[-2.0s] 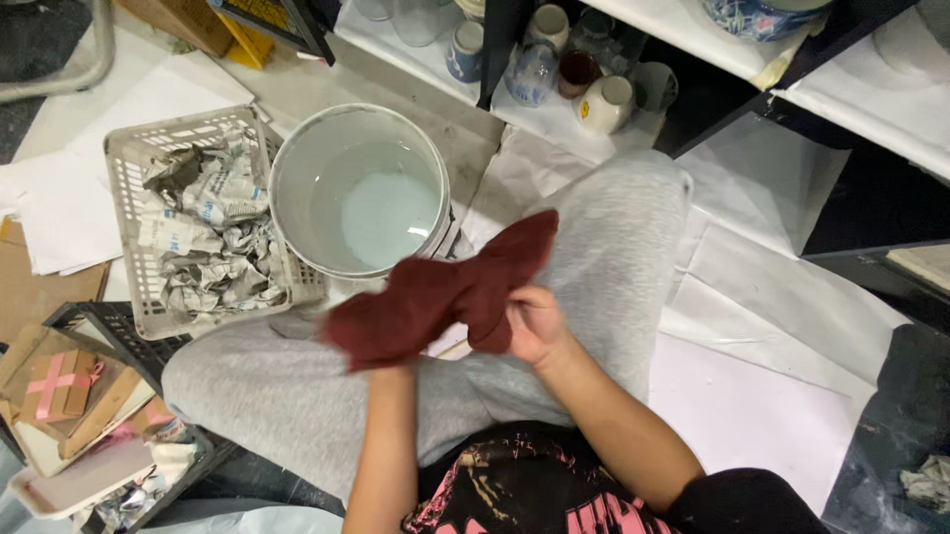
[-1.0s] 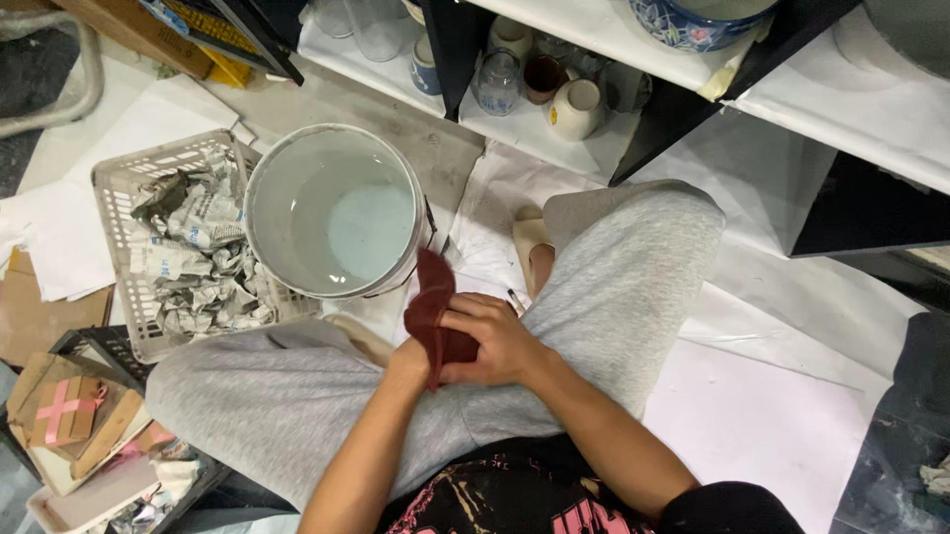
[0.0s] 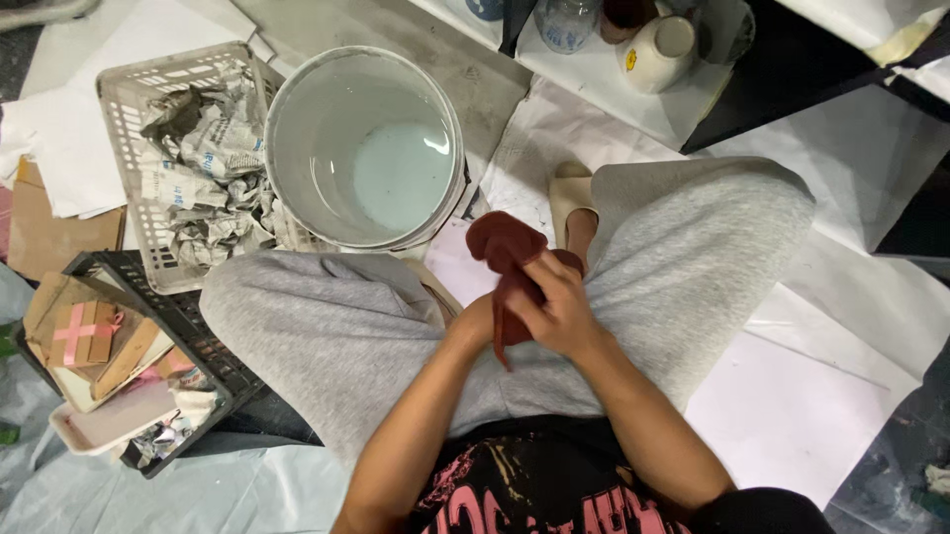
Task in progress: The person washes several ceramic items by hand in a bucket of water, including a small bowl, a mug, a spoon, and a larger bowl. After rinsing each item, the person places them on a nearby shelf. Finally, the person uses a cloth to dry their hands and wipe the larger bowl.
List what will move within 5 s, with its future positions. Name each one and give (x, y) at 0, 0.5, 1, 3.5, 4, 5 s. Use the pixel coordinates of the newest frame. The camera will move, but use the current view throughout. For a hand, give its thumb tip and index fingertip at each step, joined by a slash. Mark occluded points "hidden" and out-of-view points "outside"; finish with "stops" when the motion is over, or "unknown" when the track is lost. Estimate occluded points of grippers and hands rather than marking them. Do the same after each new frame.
dark red cloth: (512, 267) (561, 245) (541, 172) outside (745, 253) (538, 240)
large white bowl with blue pattern: hidden hidden hidden outside (619, 229) (384, 161)
left hand: (542, 297)/(550, 275) (570, 266)/(579, 245) (607, 149)/(598, 129) (580, 283)/(590, 274) (456, 247)/(536, 202) (321, 172)/(303, 134)
right hand: (505, 290)/(506, 265) (577, 257)/(565, 239) (648, 150)/(632, 128) outside (738, 196)/(735, 185) (503, 200)/(491, 190)

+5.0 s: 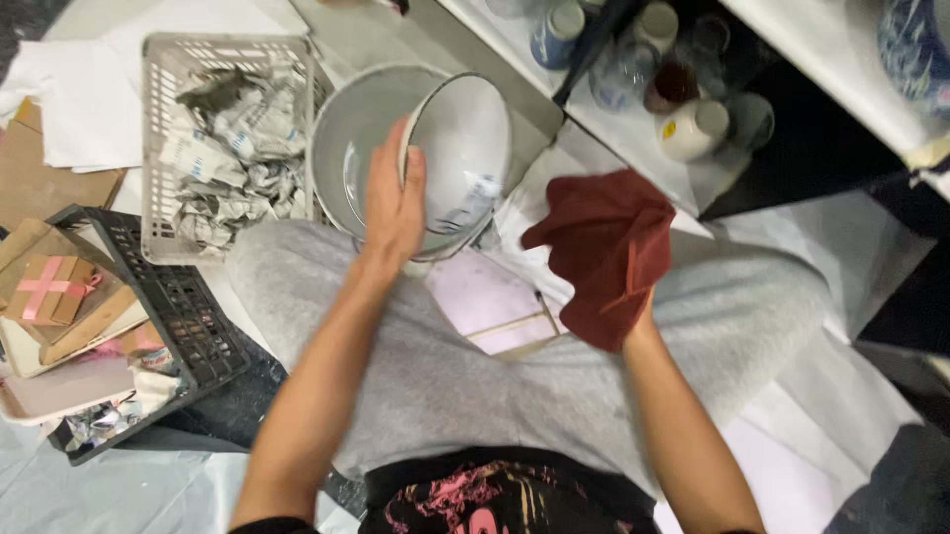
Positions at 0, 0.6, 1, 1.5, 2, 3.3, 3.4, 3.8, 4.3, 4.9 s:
dark red cloth: (606, 252) (483, 247) (438, 192) (475, 195) (531, 202) (529, 270) (524, 278) (522, 258) (548, 227) (560, 198)
large white bowl with blue pattern: (456, 156) (382, 143) (394, 171) (445, 164) (550, 214) (520, 245) (530, 246) (532, 230) (504, 213) (541, 224)
left hand: (418, 146)/(404, 110) (399, 188)/(347, 117) (439, 215)/(393, 135) (419, 179)/(411, 141) (466, 192)/(502, 186) (459, 202)/(500, 218) (469, 205)/(511, 228) (473, 198)/(504, 209) (446, 182)/(482, 190) (484, 184)/(511, 202)
right hand: (584, 210)/(573, 199) (404, 251)/(407, 219) (400, 97)/(378, 139) (500, 131)/(464, 119) (493, 306)/(509, 193) (525, 328)/(510, 300) (518, 351)/(500, 307) (484, 375)/(484, 284) (540, 268)/(540, 239) (536, 230)/(537, 209)

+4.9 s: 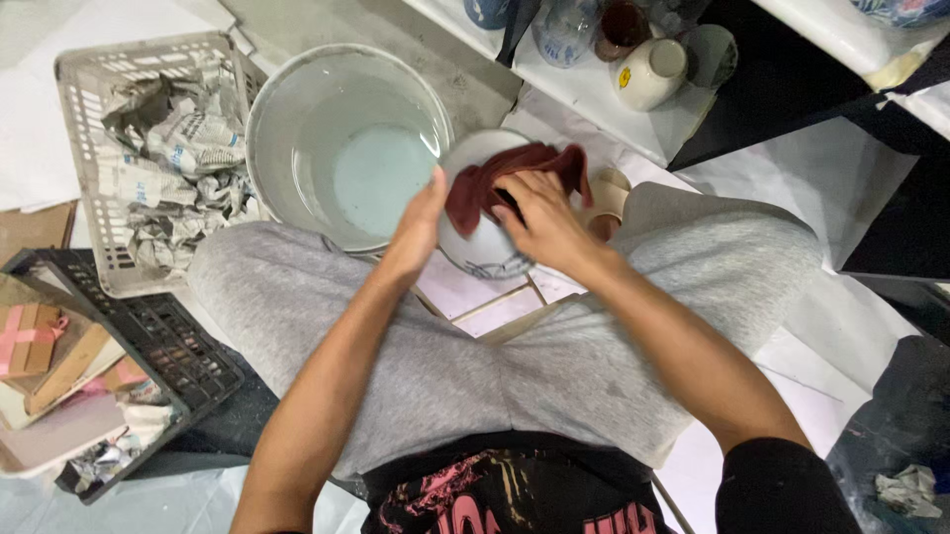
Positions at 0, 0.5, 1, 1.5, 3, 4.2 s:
dark red cloth: (512, 175) (548, 192) (545, 169) (520, 176) (566, 182) (541, 206)
large white bowl with blue pattern: (497, 205) (512, 234) (511, 234) (457, 166) (544, 155) (501, 218)
left hand: (431, 168)/(465, 184) (461, 186)/(483, 202) (454, 186)/(477, 204) (365, 157)/(424, 147) (447, 178)/(492, 192) (453, 184)/(457, 168)
right hand: (492, 211)/(491, 189) (496, 212)/(493, 183) (499, 207)/(500, 175) (515, 193)/(558, 166) (551, 162)/(549, 131) (543, 192)/(546, 180)

